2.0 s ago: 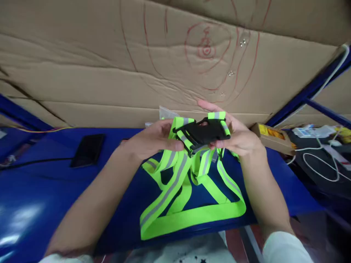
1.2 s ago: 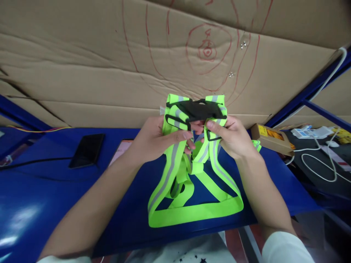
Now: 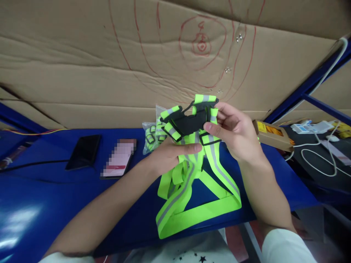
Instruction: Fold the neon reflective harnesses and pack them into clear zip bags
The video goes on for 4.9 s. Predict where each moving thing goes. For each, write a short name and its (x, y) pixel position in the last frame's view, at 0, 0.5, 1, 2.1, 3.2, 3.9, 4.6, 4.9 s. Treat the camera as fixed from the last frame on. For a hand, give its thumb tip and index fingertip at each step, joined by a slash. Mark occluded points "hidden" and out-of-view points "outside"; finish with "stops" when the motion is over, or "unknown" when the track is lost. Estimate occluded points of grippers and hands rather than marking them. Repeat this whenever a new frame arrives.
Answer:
neon reflective harness: (195, 161) (192, 164) (189, 172) (193, 171) (191, 160) (185, 157) (171, 128) (190, 148)
left hand: (206, 146)/(205, 127) (206, 149)/(204, 134) (207, 155)/(206, 161) (202, 144)/(208, 140) (192, 141)/(201, 133) (201, 136)/(201, 124) (175, 106)/(181, 103) (198, 142)/(197, 124)
right hand: (201, 129)/(204, 112) (198, 138)/(208, 118) (194, 156)/(185, 140) (200, 142)/(195, 141) (202, 141)/(182, 138) (193, 152)/(174, 127) (181, 145)/(186, 146) (204, 139)/(197, 111)

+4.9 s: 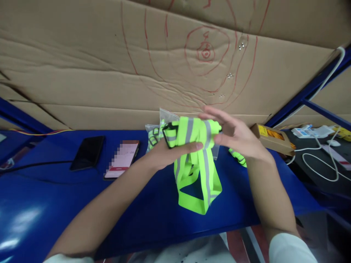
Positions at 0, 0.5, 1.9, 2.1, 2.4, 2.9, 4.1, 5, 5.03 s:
neon reflective harness: (195, 150) (205, 148) (199, 148) (204, 146) (201, 154) (197, 147) (204, 135) (211, 129) (211, 129)
left hand: (202, 144)/(201, 126) (215, 155)/(212, 145) (212, 158)/(213, 148) (208, 164)/(213, 147) (211, 143)/(211, 136) (206, 148)/(204, 135) (211, 161)/(210, 150) (197, 136)/(204, 151) (197, 137)/(202, 152)
right hand: (208, 142)/(201, 114) (206, 140)/(205, 131) (201, 147)/(189, 128) (213, 141)/(196, 130) (211, 156)/(195, 133) (199, 149)/(188, 128) (206, 143)/(202, 125) (220, 135)/(217, 113) (219, 136)/(216, 113)

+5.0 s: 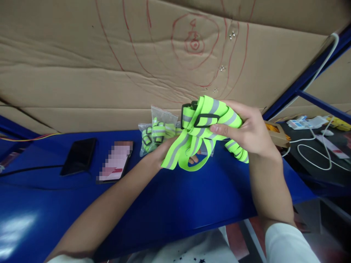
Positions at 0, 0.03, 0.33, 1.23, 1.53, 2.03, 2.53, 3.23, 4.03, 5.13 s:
neon reflective harness: (203, 126) (203, 126) (201, 128) (193, 133) (209, 123) (189, 134) (181, 143) (182, 127) (178, 128) (169, 163)
clear zip bag: (207, 150) (207, 150) (207, 150) (207, 150) (207, 150) (207, 150) (207, 150) (207, 150) (207, 150) (202, 138)
left hand: (190, 134)/(198, 149) (190, 134)/(197, 149) (192, 143)/(192, 146) (202, 153)/(202, 141) (197, 140)/(202, 127) (202, 151)/(201, 144) (175, 134)/(186, 124) (184, 138)/(184, 125) (190, 136)/(187, 125) (175, 170)/(167, 152)
right hand: (210, 131)/(207, 108) (209, 132)/(206, 109) (206, 133)/(203, 112) (194, 134)/(190, 117) (215, 122)/(212, 104) (189, 133)/(186, 114) (189, 142)/(164, 132) (185, 135)/(180, 115) (188, 127)/(180, 115) (201, 151)/(198, 149)

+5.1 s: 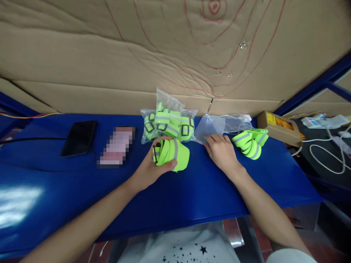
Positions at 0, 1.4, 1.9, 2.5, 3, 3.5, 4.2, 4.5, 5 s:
neon reflective harness: (172, 153) (176, 173) hidden hidden (175, 168) (177, 165) (177, 168) (174, 169) (172, 165)
clear zip bag: (209, 129) (196, 147) (195, 141) (195, 142) (196, 148) (197, 175) (194, 180) (190, 182) (188, 173)
left hand: (178, 161)/(170, 141) (184, 183)/(178, 164) unknown
right hand: (206, 143)/(203, 140) (191, 155)/(189, 150) (198, 157)/(194, 157) (188, 167)/(180, 153) (192, 167)/(187, 152) (193, 168)/(191, 147) (187, 173)/(183, 152) (179, 187)/(179, 154) (178, 184)/(181, 145)

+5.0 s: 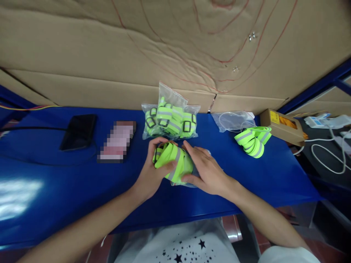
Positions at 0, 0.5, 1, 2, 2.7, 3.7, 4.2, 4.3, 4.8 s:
neon reflective harness: (174, 161) (179, 165) (182, 162) (193, 166) (195, 168) (180, 176) (175, 187) (177, 181) (178, 177)
clear zip bag: (191, 170) (194, 170) (193, 164) (204, 170) (201, 170) (180, 174) (176, 179) (177, 171) (179, 168)
left hand: (177, 160)/(165, 144) (185, 165)/(181, 152) (191, 174)/(181, 151) (179, 174)/(189, 148) (182, 175)/(188, 158) (174, 153)/(174, 155) (179, 156)/(186, 157) (179, 157)/(187, 155) (170, 143)/(184, 149)
right hand: (179, 182)/(184, 142) (180, 180)/(182, 143) (189, 177)/(183, 144) (191, 170)/(185, 145) (192, 160)/(189, 144) (190, 160)/(188, 153) (195, 150)/(195, 152) (198, 148)/(198, 152) (201, 145)/(201, 148)

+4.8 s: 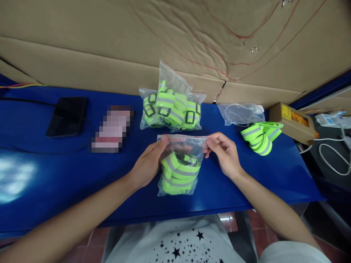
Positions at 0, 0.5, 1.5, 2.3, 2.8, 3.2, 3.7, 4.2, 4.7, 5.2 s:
neon reflective harness: (180, 173) (181, 178) (182, 187) (184, 198) (185, 201) (186, 205) (185, 208) (186, 209) (183, 205) (183, 205)
clear zip bag: (180, 164) (182, 169) (184, 177) (187, 187) (187, 190) (188, 194) (187, 198) (190, 198) (189, 194) (189, 194)
left hand: (172, 136)/(188, 143) (177, 142)/(188, 141) (189, 160)/(196, 150) (192, 173)/(200, 166) (196, 176)/(200, 173) (198, 179)/(201, 175) (202, 181)/(200, 180) (202, 182)/(203, 176) (201, 179)/(202, 175) (199, 177)/(200, 179)
right hand: (207, 140)/(206, 143) (206, 142)/(208, 147) (200, 154)/(202, 154) (195, 165)/(200, 163) (193, 166)/(195, 163) (192, 165)/(192, 166) (189, 168)/(190, 167) (191, 164)/(192, 164) (193, 162)/(194, 163) (192, 163)/(195, 161)

